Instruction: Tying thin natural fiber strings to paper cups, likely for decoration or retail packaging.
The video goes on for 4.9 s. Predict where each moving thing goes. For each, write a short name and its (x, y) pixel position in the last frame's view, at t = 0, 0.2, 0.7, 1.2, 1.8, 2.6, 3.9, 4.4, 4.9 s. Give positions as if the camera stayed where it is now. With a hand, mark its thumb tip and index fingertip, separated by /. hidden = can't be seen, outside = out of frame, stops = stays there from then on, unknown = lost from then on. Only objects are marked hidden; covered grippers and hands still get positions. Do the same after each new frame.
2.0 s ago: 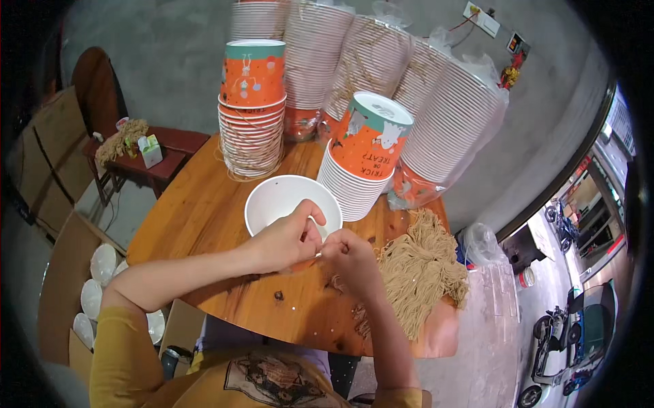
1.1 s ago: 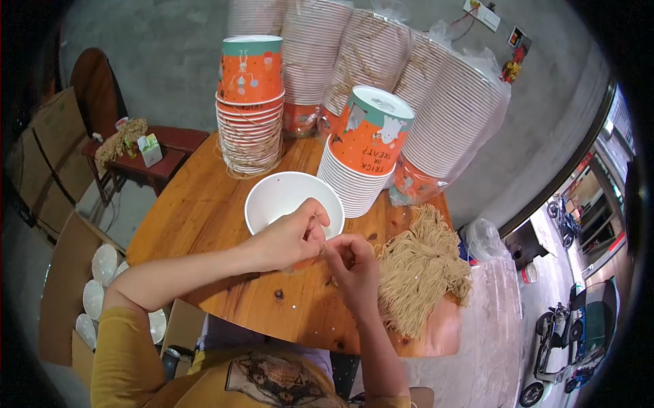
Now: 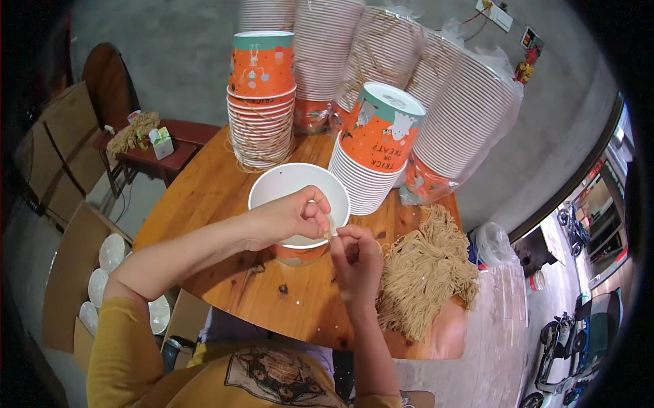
orange Halloween paper cup: (299, 211) (301, 210) (307, 208) (310, 208) (312, 207) (315, 208) (326, 230) (324, 230) (298, 216)
thin twine string: (330, 234) (331, 235) (336, 240) (340, 238) (345, 244) (342, 246) (315, 222) (308, 226) (339, 207)
left hand: (325, 235)/(327, 215) (326, 235)/(328, 213) (330, 237)/(332, 216) (332, 239)/(334, 227) (329, 236)/(326, 234) (330, 234)/(328, 233) (291, 228)/(284, 228) (292, 223)/(287, 220) (272, 180)/(293, 175)
right hand: (334, 241)/(341, 236) (331, 243)/(339, 237) (340, 241)/(340, 240) (350, 239)/(345, 240) (354, 248)/(354, 252) (340, 254)/(346, 252) (332, 215)/(338, 221) (326, 220)/(335, 224) (393, 219)/(385, 215)

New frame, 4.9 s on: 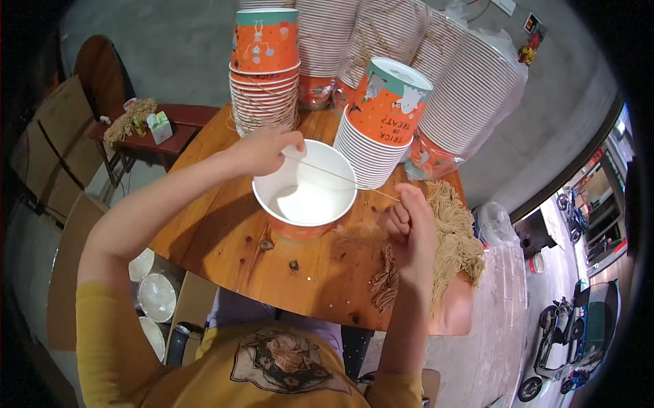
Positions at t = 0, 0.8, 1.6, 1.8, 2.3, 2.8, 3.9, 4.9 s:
thin twine string: (347, 180) (340, 169) (361, 183) (358, 188) (348, 195) (348, 192) (341, 176) (345, 178)
left hand: (276, 155)/(297, 150) (391, 222)/(392, 203) (360, 249)/(365, 248) (342, 251)/(344, 256) (317, 259)/(309, 262) (305, 223)/(304, 212) (323, 209)/(318, 210) (331, 204)/(338, 197)
right hand: (404, 190)/(395, 187) (418, 169)/(408, 160) (400, 188)/(390, 181) (382, 208)/(381, 199) (326, 260)/(322, 247) (325, 240)/(335, 237) (323, 223)/(337, 221) (340, 202)/(340, 203)

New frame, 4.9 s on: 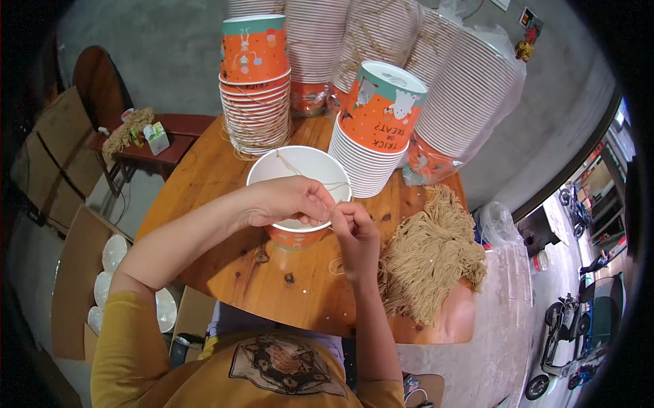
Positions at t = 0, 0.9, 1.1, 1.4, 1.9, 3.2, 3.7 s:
orange Halloween paper cup: (298, 198) (309, 200) (310, 200) (312, 200) (310, 202) (317, 200) (317, 200)
thin twine string: (337, 189) (341, 197) (349, 204) (350, 203) (330, 213) (346, 211) (349, 211)
left hand: (324, 216)/(331, 209) (344, 223)/(341, 227) (344, 223)/(343, 226) (347, 224)/(344, 226) (346, 220)/(345, 221) (337, 231)/(336, 224) (338, 225)/(337, 221)
right hand: (333, 214)/(333, 214) (355, 213)/(357, 213) (354, 227)/(357, 224) (353, 231)/(359, 228) (337, 233)/(343, 235) (346, 224)/(351, 226) (344, 228)/(354, 226)

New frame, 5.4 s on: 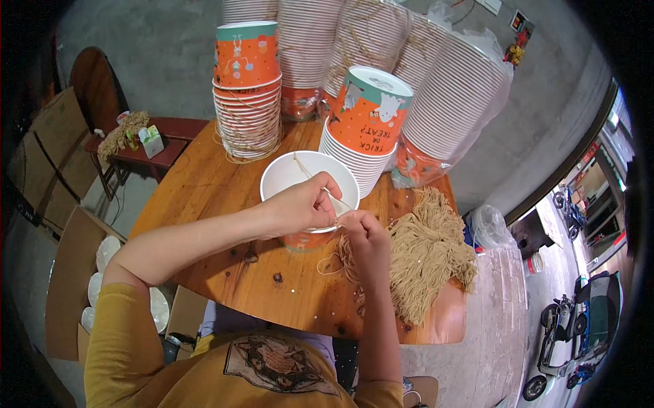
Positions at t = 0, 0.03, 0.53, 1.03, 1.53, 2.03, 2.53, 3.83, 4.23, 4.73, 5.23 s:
orange Halloween paper cup: (310, 200) (309, 200) (309, 199) (309, 197) (310, 197) (310, 194) (309, 200) (233, 177) (244, 28) (247, 55) (247, 55)
orange Halloween paper cup: (371, 111) (371, 111) (371, 111) (371, 111) (371, 111) (371, 111) (371, 111) (371, 111) (371, 111) (359, 114) (371, 97)
thin twine string: (339, 203) (339, 203) (341, 204) (340, 205) (341, 207) (338, 207) (313, 219) hidden hidden hidden hidden
left hand: (332, 222)/(335, 201) (332, 221)/(335, 201) (335, 223)/(339, 204) (329, 218)/(325, 218) (329, 218)/(325, 219) (327, 213)/(322, 212) (279, 225)/(289, 220) (184, 168)/(189, 142) (113, 213)/(109, 200) (242, 209)/(245, 193) (343, 176)/(345, 143)
right hand: (341, 223)/(346, 222) (341, 222)/(345, 223) (342, 222)/(343, 224) (348, 227)/(347, 229) (335, 233)/(343, 222) (334, 241)/(343, 235) (334, 209)/(335, 206) (292, 144)/(290, 152) (283, 41)/(277, 48) (344, 85)/(357, 74) (382, 75)/(392, 71)

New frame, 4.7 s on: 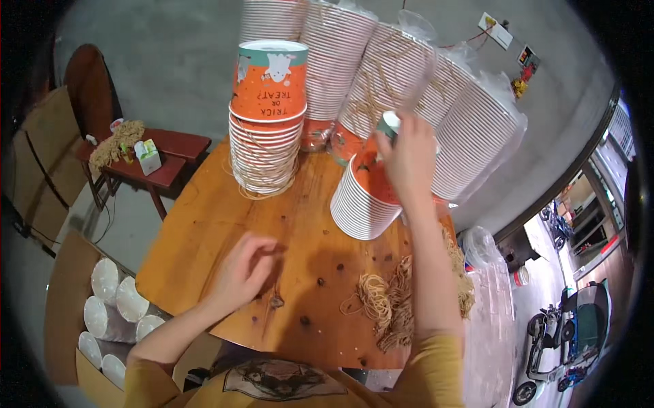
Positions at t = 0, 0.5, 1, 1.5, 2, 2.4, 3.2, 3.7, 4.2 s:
orange Halloween paper cup: (388, 163) (403, 147) (514, 151) (318, 257) (316, 260) (316, 260) (316, 260) (316, 260) (314, 255)
thin twine string: hidden hidden hidden hidden (399, 273) (425, 254) (362, 304) (341, 305) (339, 277)
left hand: (271, 261)/(273, 243) (364, 220)/(370, 189) (408, 221)/(405, 181) (310, 287)/(329, 268) (399, 281)/(410, 243) (404, 264)/(405, 264) (343, 323)/(349, 316) (324, 318)/(339, 308) (326, 283)/(332, 269)
right hand: (379, 133)/(393, 123) (419, 128)/(428, 124) (542, 201)/(544, 195) (358, 312)/(360, 306) (406, 268)/(409, 269) (444, 248)/(444, 251) (353, 318)/(356, 314) (342, 307)/(342, 305) (341, 281)/(344, 281)

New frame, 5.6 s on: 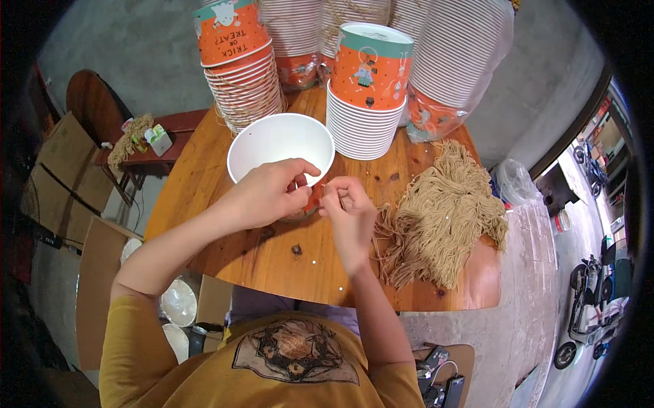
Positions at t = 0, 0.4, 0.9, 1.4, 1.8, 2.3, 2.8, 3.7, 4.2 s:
orange Halloween paper cup: (282, 163) (281, 163) (282, 165) (278, 163) (286, 165) (284, 166) (287, 163) (292, 163) (301, 157)
thin twine string: (322, 187) (316, 198) (315, 193) (316, 165) (330, 164) (332, 184) (334, 183) (331, 172) (329, 176)
left hand: (305, 191)/(311, 177) (305, 190)/(313, 178) (313, 179)/(308, 183) (312, 164)/(314, 156) (318, 170)/(320, 168) (330, 179)/(329, 185) (335, 174)/(334, 180) (325, 181)/(337, 164) (324, 177)/(325, 175)
right hand: (326, 192)/(328, 190) (322, 190)/(324, 186) (322, 189)/(326, 189) (320, 173)/(323, 175) (336, 176)/(340, 171) (333, 158)/(338, 165) (331, 191)/(338, 188) (337, 181)/(343, 180) (332, 182)/(344, 183)

